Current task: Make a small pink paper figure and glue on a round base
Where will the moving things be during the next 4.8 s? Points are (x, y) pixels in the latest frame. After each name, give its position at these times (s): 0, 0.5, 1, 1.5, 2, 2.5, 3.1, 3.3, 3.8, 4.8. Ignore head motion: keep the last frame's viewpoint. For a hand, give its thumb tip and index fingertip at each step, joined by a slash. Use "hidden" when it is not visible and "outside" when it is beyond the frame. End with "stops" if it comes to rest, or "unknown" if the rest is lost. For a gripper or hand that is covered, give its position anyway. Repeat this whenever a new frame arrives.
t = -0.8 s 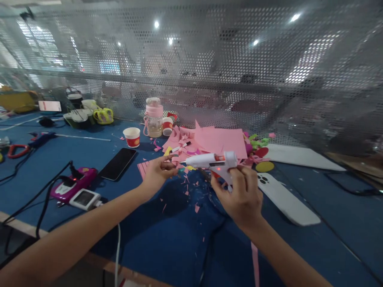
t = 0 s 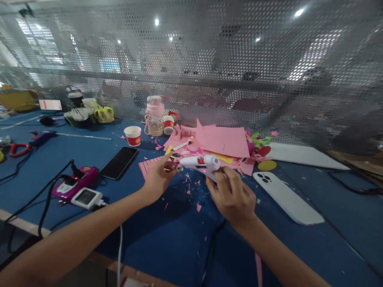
white hot glue gun: (203, 163) (201, 164) (201, 165) (199, 165) (215, 161) (245, 154) (236, 165) (242, 168) stops
small pink paper figure: (175, 159) (174, 160) (175, 160) (174, 159) (175, 159) (175, 156) (178, 160) (181, 160) (189, 166) (190, 167)
left hand: (180, 169)/(177, 153) (179, 170)/(178, 150) (179, 169)/(177, 149) (178, 168)/(175, 149) (177, 165)/(170, 147) (179, 163)/(170, 146) (184, 166)/(167, 137) (187, 169)/(168, 137) (190, 174)/(173, 139) (189, 175)/(175, 144)
right hand: (210, 173)/(212, 171) (210, 173)/(208, 171) (209, 175)/(208, 173) (208, 174)/(206, 173) (216, 171)/(224, 165) (239, 164)/(248, 160) (228, 166)/(244, 165) (216, 164)/(219, 160) (203, 172)/(198, 171) (199, 172)/(200, 166)

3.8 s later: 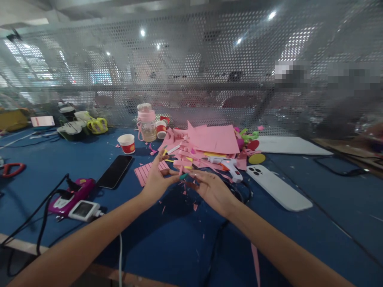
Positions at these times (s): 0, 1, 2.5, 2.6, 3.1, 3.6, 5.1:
small pink paper figure: (181, 169) (183, 169) (185, 172) (185, 172) (186, 174) stops
left hand: (183, 176)/(165, 145) (183, 178)/(167, 149) (186, 181)/(170, 149) (186, 181)/(170, 149) (186, 181)/(171, 150) (184, 183)/(183, 160) (187, 179)/(185, 165)
right hand: (194, 173)/(190, 172) (191, 173)/(192, 167) (188, 177)/(185, 175) (188, 177)/(185, 176) (187, 180)/(182, 176) (192, 176)/(191, 172) (185, 179)/(190, 172)

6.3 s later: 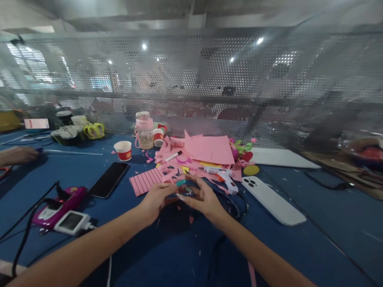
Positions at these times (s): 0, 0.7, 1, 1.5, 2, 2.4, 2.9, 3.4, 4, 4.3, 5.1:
small pink paper figure: (183, 181) (181, 186) (181, 186) (178, 178) (176, 174) (186, 188) (188, 193) (189, 194) (186, 191) (184, 186) (169, 173)
left hand: (183, 184)/(180, 188) (187, 195)/(178, 197) (188, 195)/(180, 197) (184, 187)/(177, 192) (182, 184)/(178, 189) (192, 202)/(183, 207) (192, 209)/(185, 213) (198, 210)/(188, 214) (196, 205)/(185, 209) (192, 199)/(186, 203) (178, 180)/(174, 184)
right hand: (181, 195)/(184, 176) (187, 185)/(180, 183) (184, 189)/(180, 185) (204, 171)/(202, 171) (219, 163)/(222, 172) (192, 183)/(194, 171) (188, 185)/(196, 181) (189, 183)/(196, 179) (186, 188)/(194, 178) (194, 180)/(196, 174) (218, 175)/(233, 174)

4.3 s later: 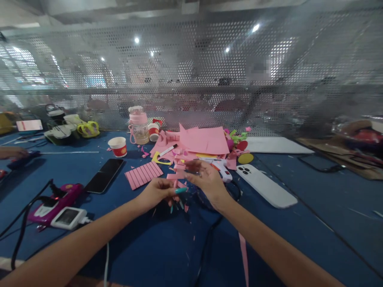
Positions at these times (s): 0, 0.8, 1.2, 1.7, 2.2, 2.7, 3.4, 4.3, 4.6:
small pink paper figure: (177, 177) (163, 166) (177, 180) (182, 183) stops
left hand: (184, 189)/(180, 194) (171, 173)/(168, 177) (184, 191)/(177, 197) (188, 199)/(181, 204) stops
right hand: (185, 171)/(189, 165) (212, 166)/(228, 164) (186, 176)/(186, 162) (177, 179)/(181, 175) (178, 177)/(188, 179) (178, 177)/(184, 176) (175, 179)/(186, 180) (176, 176)/(189, 181) (176, 176)/(188, 181)

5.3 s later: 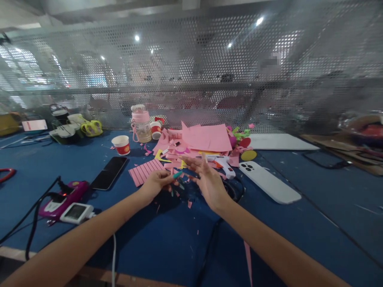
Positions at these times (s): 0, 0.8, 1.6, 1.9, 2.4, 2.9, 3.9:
small pink paper figure: (173, 167) (166, 159) (163, 159) (168, 162) (186, 179) (188, 177) (162, 159)
left hand: (182, 176)/(177, 181) (173, 167)/(165, 167) (172, 169)/(163, 169) (175, 174)/(166, 174) (188, 195)/(183, 190) (189, 196)/(184, 191) (173, 167)/(166, 169)
right hand: (201, 160)/(187, 159) (190, 166)/(195, 162) (209, 178)/(212, 168) (201, 175)/(203, 170) (189, 163)/(191, 168) (187, 166)/(191, 169) (218, 162)/(229, 159)

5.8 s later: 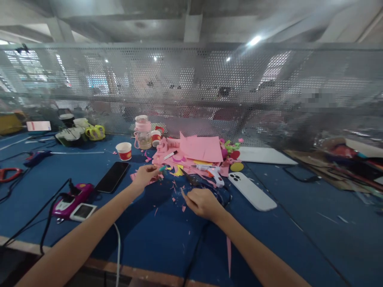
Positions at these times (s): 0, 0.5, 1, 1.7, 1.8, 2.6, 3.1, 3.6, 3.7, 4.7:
small pink paper figure: (157, 159) (156, 162) (162, 168) (160, 168) (158, 169) (154, 164) (154, 164) (155, 165) (155, 166) (159, 167)
pointed pink paper scrap: (186, 143) (186, 143) (186, 143) (186, 143) (186, 143) (183, 141) (205, 117) (193, 138) (192, 141) hidden
tiered pink paper figure with yellow base: (173, 143) (173, 143) (173, 143) (173, 143) (173, 143) (173, 143) (173, 143) (173, 143) (173, 143) (183, 129)
left hand: (165, 168)/(159, 170) (162, 171)/(159, 174) (164, 177)/(162, 179) (161, 173)/(159, 177) (160, 172)/(159, 177) (153, 169)/(152, 174) (154, 169)/(152, 173) (153, 170)/(153, 174) (153, 170)/(153, 174) (157, 171)/(156, 175)
right hand: (184, 194)/(189, 204) (209, 172)/(214, 172) (212, 174)/(219, 174) (220, 174)/(227, 172) (219, 174)/(226, 173) (181, 150)/(185, 146) (214, 122)/(213, 119) (192, 144)/(195, 142) (188, 145)/(192, 144) (184, 134)/(187, 136)

